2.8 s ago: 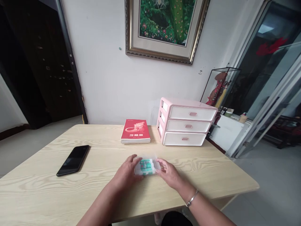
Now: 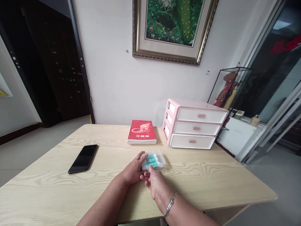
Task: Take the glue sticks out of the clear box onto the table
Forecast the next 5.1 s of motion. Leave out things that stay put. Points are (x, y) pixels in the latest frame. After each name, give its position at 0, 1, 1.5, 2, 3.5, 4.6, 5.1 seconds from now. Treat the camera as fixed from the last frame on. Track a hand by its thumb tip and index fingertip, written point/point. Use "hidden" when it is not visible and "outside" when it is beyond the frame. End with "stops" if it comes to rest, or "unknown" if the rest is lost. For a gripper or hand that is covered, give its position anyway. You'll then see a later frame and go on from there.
clear plastic box: (153, 161) (151, 160) (148, 157) (148, 156) (147, 163) (150, 164) (148, 164)
green and white glue stick: (151, 156) (150, 156) hidden hidden (147, 161) (149, 160) (123, 148)
green and white glue stick: (152, 160) (151, 160) hidden hidden (147, 166) (147, 167) (123, 153)
green and white glue stick: (153, 164) (151, 165) hidden hidden (147, 172) stops
left hand: (143, 173)/(149, 154) (144, 169)/(149, 163) (144, 167)/(149, 159) (146, 166)/(150, 157) (140, 150)/(142, 152) (146, 172)/(150, 156) (122, 158)/(124, 147)
right hand: (150, 165)/(146, 169) (155, 173)/(152, 153) (150, 171)/(145, 156) (151, 164)/(148, 159) (154, 163)/(151, 156) (152, 159)/(149, 154) (156, 164)/(150, 161)

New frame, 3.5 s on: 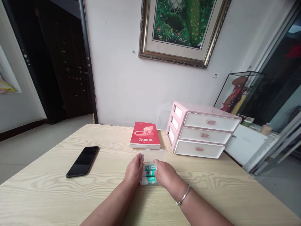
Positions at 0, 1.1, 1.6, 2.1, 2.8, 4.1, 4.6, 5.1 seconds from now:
clear plastic box: (150, 171) (155, 174) (151, 173) (151, 172) (154, 175) (184, 174) (190, 175) (190, 175)
green and white glue stick: (150, 168) (152, 168) (125, 152) (143, 152) stops
green and white glue stick: (150, 173) (151, 176) (125, 157) (140, 156) stops
green and white glue stick: (150, 180) (152, 183) (150, 181) (149, 181) (152, 179) (139, 166) (145, 163) (142, 154)
white glue stick cap: hidden hidden hidden hidden hidden (145, 165) (150, 161) (146, 151)
left hand: (143, 156)/(145, 158) (149, 184)/(155, 166) (123, 163)/(126, 151) (142, 160)/(145, 151) (138, 167)/(138, 162) (138, 167)/(138, 164) (143, 167)/(144, 163) (143, 158)/(143, 156)
right hand: (158, 171)/(154, 163) (157, 168)/(154, 162) (160, 173)/(154, 169) (157, 184)/(152, 181) (155, 183)/(155, 179) (193, 174)/(190, 172) (176, 171)/(174, 164) (153, 151)/(153, 149)

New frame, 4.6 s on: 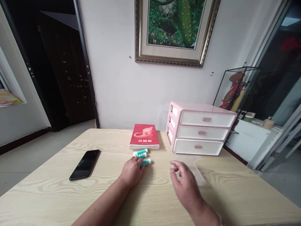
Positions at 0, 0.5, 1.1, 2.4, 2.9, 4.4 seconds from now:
green and white glue stick: (145, 163) (141, 155) (143, 160) (144, 167) (144, 167) (140, 158)
white glue stick cap: (149, 161) (145, 151) (148, 157) hidden hidden (154, 157)
left hand: (143, 167)/(144, 163) (142, 158)/(142, 157) (146, 161)/(143, 159) (150, 168)/(146, 172) (150, 169)/(148, 173) (144, 160)/(142, 162)
right hand: (174, 168)/(172, 162) (152, 151)/(152, 149) (150, 151)/(147, 157) (147, 160)/(143, 161) (147, 160)/(143, 162) (156, 153)/(156, 153)

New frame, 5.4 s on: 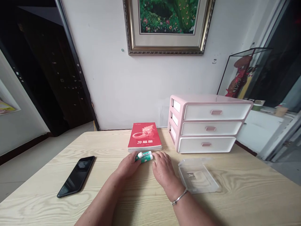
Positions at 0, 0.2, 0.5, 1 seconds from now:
green and white glue stick: (146, 154) (148, 163) (145, 167) (143, 170)
green and white glue stick: (145, 159) (147, 168) (146, 172) (144, 175)
left hand: (139, 160)/(140, 158) (144, 164)/(143, 165) (140, 160)/(142, 154) (131, 162)/(134, 157)
right hand: (156, 161)/(152, 155) (153, 167)/(147, 157) (154, 174)/(145, 166) (153, 178)/(144, 170)

